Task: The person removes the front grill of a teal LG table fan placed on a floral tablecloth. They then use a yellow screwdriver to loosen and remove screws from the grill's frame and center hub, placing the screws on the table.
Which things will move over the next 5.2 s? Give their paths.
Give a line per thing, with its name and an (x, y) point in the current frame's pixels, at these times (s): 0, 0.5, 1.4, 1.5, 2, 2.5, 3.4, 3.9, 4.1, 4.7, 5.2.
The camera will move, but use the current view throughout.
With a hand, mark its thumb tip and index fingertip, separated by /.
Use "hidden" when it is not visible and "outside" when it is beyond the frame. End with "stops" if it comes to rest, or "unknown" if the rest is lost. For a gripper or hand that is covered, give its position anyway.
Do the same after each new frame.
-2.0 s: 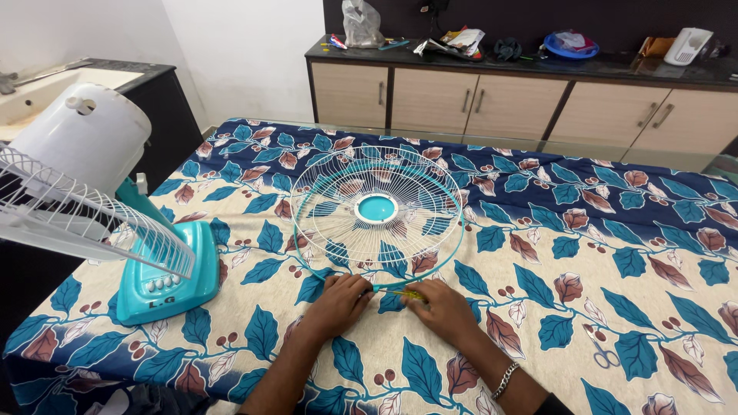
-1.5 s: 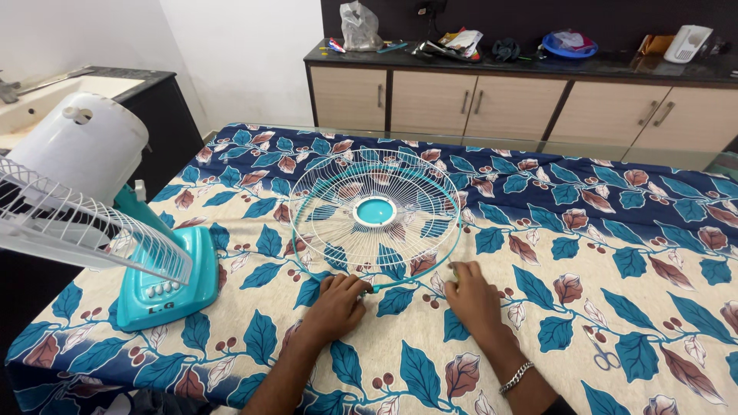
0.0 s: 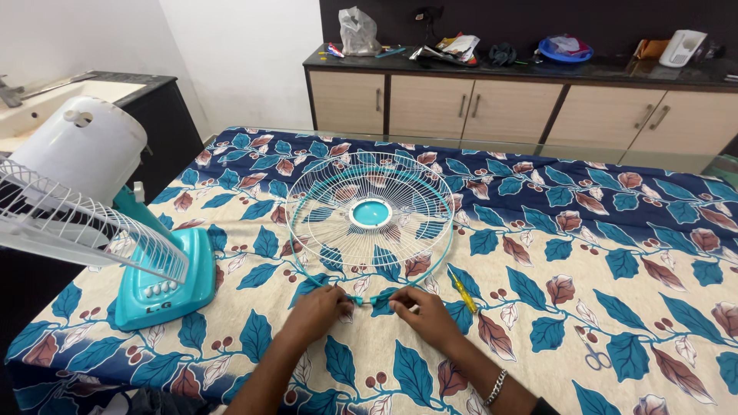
left hand: (349, 304)/(344, 300) (382, 303)/(386, 289) (367, 315)/(368, 304) (370, 319)/(371, 307) (362, 306)/(362, 296) (377, 312)/(379, 307) (383, 311)/(382, 307) (388, 311)/(391, 297) (389, 319)/(392, 298) (386, 310)/(388, 296) (384, 305)/(383, 291)
right hand: (391, 305)/(389, 301) (396, 298)/(382, 310) (397, 310)/(404, 298) (394, 313)/(400, 302) (403, 303)/(405, 300) (401, 308)/(404, 301) (407, 305)/(399, 298) (403, 306)/(395, 297) (401, 305)/(396, 296) (399, 307)/(401, 299) (404, 302)/(408, 292)

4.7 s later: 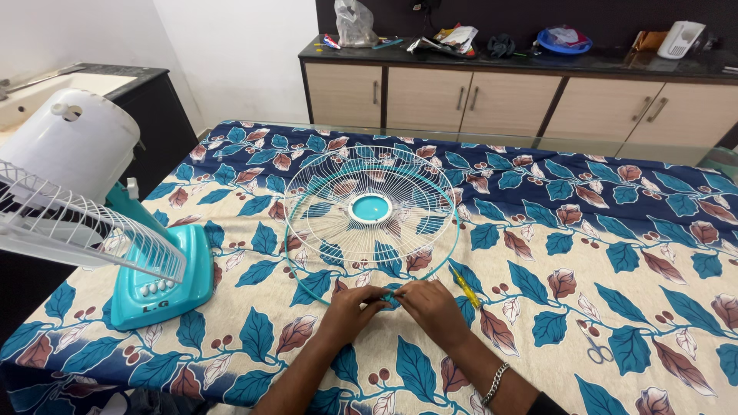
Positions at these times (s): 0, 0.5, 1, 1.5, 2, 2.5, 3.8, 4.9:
left hand: (386, 306)/(388, 292) (383, 300)/(383, 287) (385, 299)/(390, 291) (369, 283)/(369, 276) (372, 286)/(374, 277) (375, 291)/(368, 276) (371, 289)/(370, 283) (367, 288)/(369, 279)
right hand: (399, 302)/(401, 295) (404, 297)/(408, 287) (396, 300)/(399, 295) (399, 279)/(396, 286) (412, 279)/(406, 275) (388, 287)/(386, 286) (390, 290)/(383, 288) (375, 290)/(375, 285)

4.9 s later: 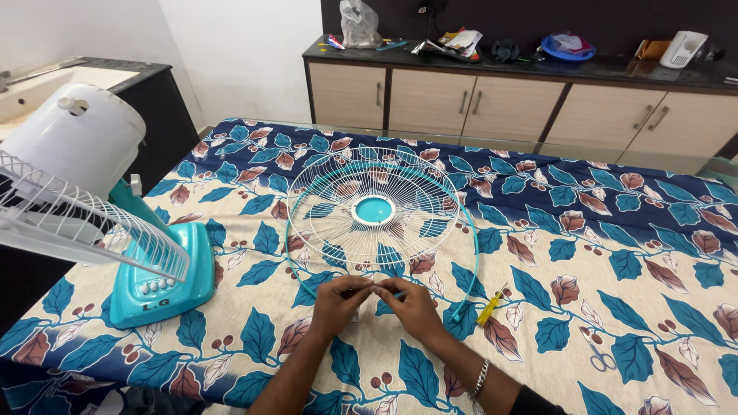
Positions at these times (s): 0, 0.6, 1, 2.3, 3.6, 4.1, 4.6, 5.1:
left hand: (369, 290)/(371, 282) (367, 287)/(365, 277) (364, 286)/(358, 268) (369, 286)/(362, 269) (370, 289)/(360, 267) (371, 290)/(362, 269) (370, 286)/(361, 269) (370, 283)/(368, 267)

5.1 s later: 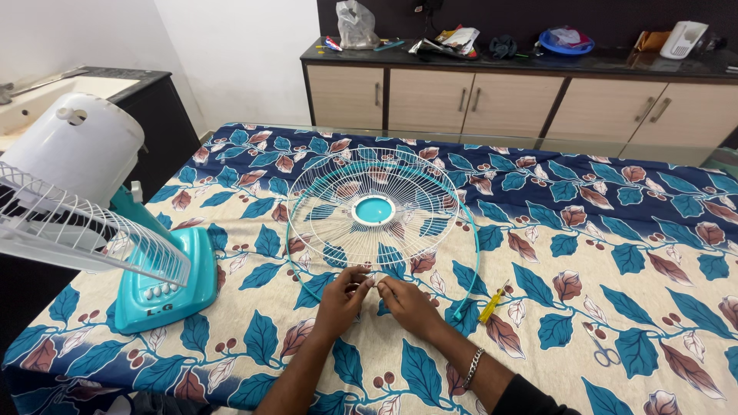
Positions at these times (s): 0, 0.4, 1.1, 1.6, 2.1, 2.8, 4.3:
white wire fan grill with teal hub: (374, 209) (374, 209) (374, 209) (374, 209) (374, 209) (374, 209) (383, 261)
left hand: (372, 284)/(369, 268) (370, 284)/(366, 271) (372, 285)/(366, 272) (374, 286)/(368, 272) (374, 285)/(368, 272) (373, 286)/(367, 272) (392, 360)/(395, 350)
right hand: (380, 285)/(382, 296) (380, 286)/(383, 296) (486, 260)/(483, 254) (587, 295)/(588, 289) (583, 311)/(579, 305) (584, 319)/(582, 315) (499, 322)/(493, 311)

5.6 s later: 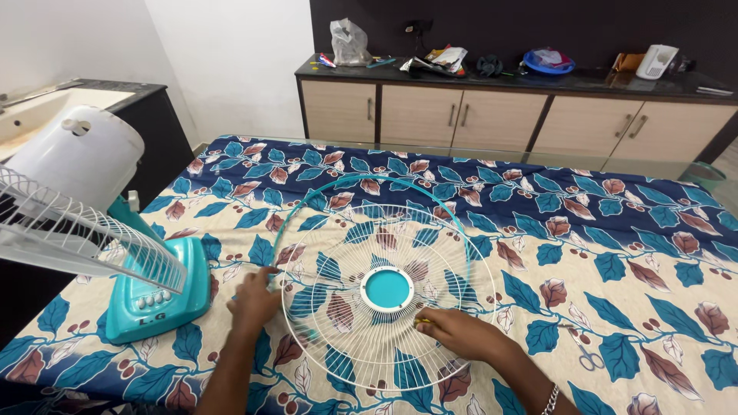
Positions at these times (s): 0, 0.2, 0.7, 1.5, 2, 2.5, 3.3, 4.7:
white wire fan grill with teal hub: (387, 289) (387, 289) (391, 293) (391, 290) (390, 293) (388, 302) (386, 307) (386, 307)
yellow screwdriver: (424, 322) (424, 315) (405, 254) (407, 252) (402, 257) (398, 263) stops
left hand: (283, 291)/(274, 273) (261, 279)/(253, 263) (396, 321)/(386, 263) (394, 324)/(386, 266) (396, 319)/(386, 267) (398, 326)/(393, 278) (396, 279)/(400, 262) (402, 285)/(396, 269)
right hand: (419, 326)/(420, 327) (424, 323)/(423, 315) (408, 243)/(405, 239) (404, 248)/(407, 239) (397, 249)/(398, 238) (395, 254)/(388, 243) (392, 272)/(380, 253) (397, 266)/(390, 251)

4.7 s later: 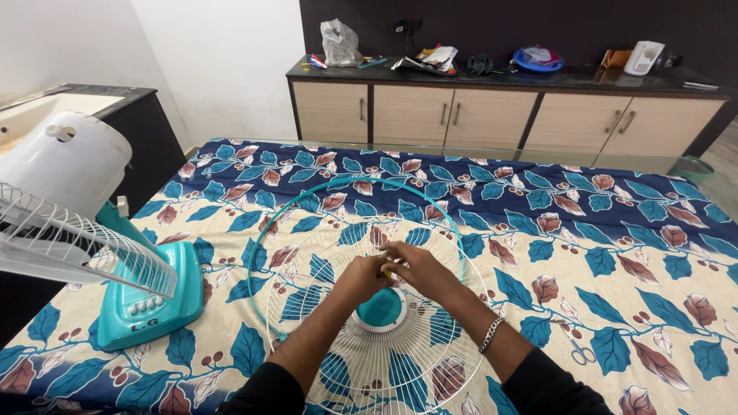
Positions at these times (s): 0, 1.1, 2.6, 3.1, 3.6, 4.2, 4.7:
left hand: (394, 286)/(388, 270) (387, 293)/(385, 266) (387, 340)/(381, 276) stops
right hand: (387, 267)/(381, 252) (393, 268)/(389, 250) (384, 269)/(373, 253) (385, 268)/(380, 253) (386, 265)/(379, 247) (387, 280)/(390, 268) (383, 284)/(387, 273)

